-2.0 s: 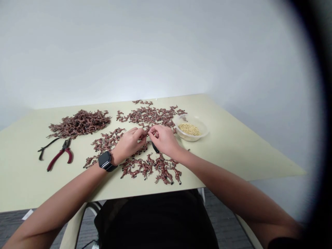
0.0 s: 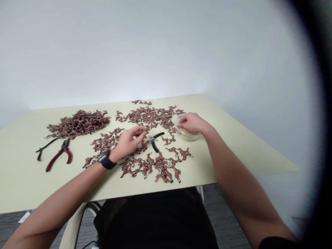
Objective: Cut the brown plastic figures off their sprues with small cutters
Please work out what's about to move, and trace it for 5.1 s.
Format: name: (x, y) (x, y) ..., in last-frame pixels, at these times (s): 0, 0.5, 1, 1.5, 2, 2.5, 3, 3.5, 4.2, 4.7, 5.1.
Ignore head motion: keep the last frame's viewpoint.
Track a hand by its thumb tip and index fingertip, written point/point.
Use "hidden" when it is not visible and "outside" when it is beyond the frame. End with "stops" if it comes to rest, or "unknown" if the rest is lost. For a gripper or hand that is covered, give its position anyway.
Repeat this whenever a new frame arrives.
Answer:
right hand: (182, 126)/(180, 127) (182, 125)/(179, 123) (166, 121)/(168, 118) (151, 128)/(154, 127) (152, 128)/(154, 133) (153, 129)/(151, 131) (151, 130)/(148, 132) (150, 130)/(148, 133) (151, 132)/(149, 134) stops

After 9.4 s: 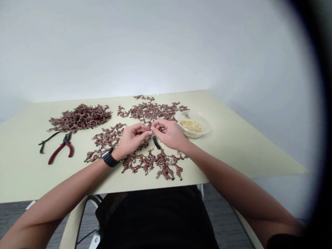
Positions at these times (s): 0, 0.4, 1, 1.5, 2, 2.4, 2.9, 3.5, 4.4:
small black-handled pliers: (156, 140) (156, 140) (156, 140) (156, 140) (162, 121) (153, 124) (153, 128) (153, 124) (155, 124)
brown plastic deer figure: (148, 129) (148, 130) (148, 129) (144, 126) (142, 123) (147, 128) (146, 131) (144, 130) (142, 123)
left hand: (152, 134)/(151, 131) (150, 137)/(150, 130) (152, 135)/(151, 130) (149, 128)/(148, 125) (144, 124)/(143, 125) (150, 131)/(151, 131) (150, 130)/(151, 134) (147, 126)/(147, 129) (144, 124)/(143, 122)
right hand: (153, 129)/(152, 132) (150, 131)/(155, 134) (151, 127)/(152, 131) (151, 130)/(161, 138) (165, 116)/(169, 124) (160, 118)/(159, 125) (147, 140)/(153, 122) (151, 135)/(153, 121) (154, 128)/(155, 124)

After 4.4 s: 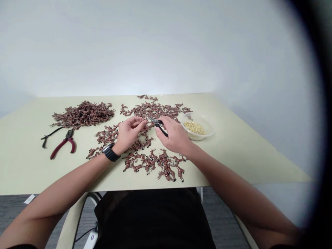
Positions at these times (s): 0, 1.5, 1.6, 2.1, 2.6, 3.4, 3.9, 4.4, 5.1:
right hand: (158, 128)/(159, 124) (159, 123)/(160, 132) (159, 125)/(161, 127) (159, 129)/(161, 129) unknown

